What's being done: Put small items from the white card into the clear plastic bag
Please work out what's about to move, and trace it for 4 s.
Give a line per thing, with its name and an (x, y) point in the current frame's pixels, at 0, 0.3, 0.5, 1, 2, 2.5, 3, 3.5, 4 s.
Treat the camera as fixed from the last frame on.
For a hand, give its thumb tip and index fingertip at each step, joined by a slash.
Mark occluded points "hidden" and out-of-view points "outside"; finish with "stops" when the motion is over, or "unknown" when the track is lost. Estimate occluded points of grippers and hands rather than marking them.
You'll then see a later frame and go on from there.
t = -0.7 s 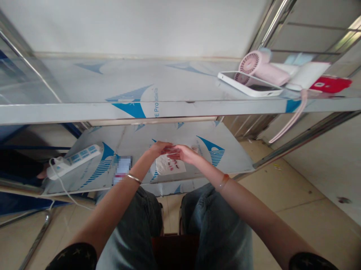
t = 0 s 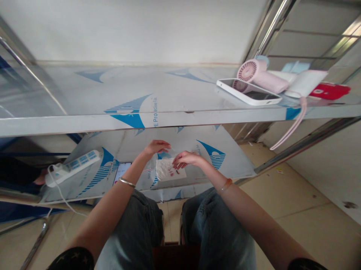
small clear plastic bag: (171, 154) (168, 151) (169, 148) (174, 147) (174, 145) (174, 142) (175, 140) (175, 141) (178, 141)
left hand: (171, 145)/(170, 145) (166, 142)/(166, 142) (165, 139)/(163, 140) (172, 149)/(171, 150) (170, 148)/(169, 150) (173, 149)/(171, 152) (174, 150)/(171, 154) (172, 151)/(172, 153) (174, 149)/(176, 150)
right hand: (174, 164)/(173, 165) (173, 160)/(174, 161) (175, 157)/(176, 158) (177, 145)/(178, 146) (178, 147)/(179, 147) (177, 149)/(176, 150) (175, 152)/(175, 154) stops

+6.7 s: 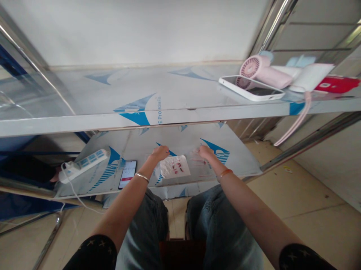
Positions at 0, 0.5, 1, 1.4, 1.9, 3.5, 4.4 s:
small clear plastic bag: hidden hidden (192, 147) (177, 150) (177, 151) (179, 147) (178, 148)
left hand: (169, 153)/(168, 154) (168, 152)/(169, 153) (177, 149)/(177, 139) (179, 146)/(180, 139) (178, 143)/(176, 142) (181, 144)/(179, 144) (176, 143)/(177, 146)

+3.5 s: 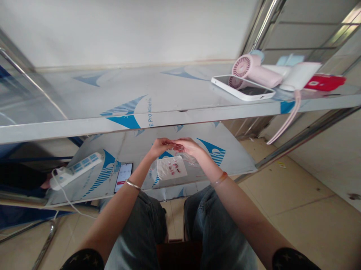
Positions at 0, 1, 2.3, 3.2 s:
left hand: (176, 145)/(174, 145) (171, 144)/(172, 148) (169, 151)/(173, 151) (168, 151)/(174, 147)

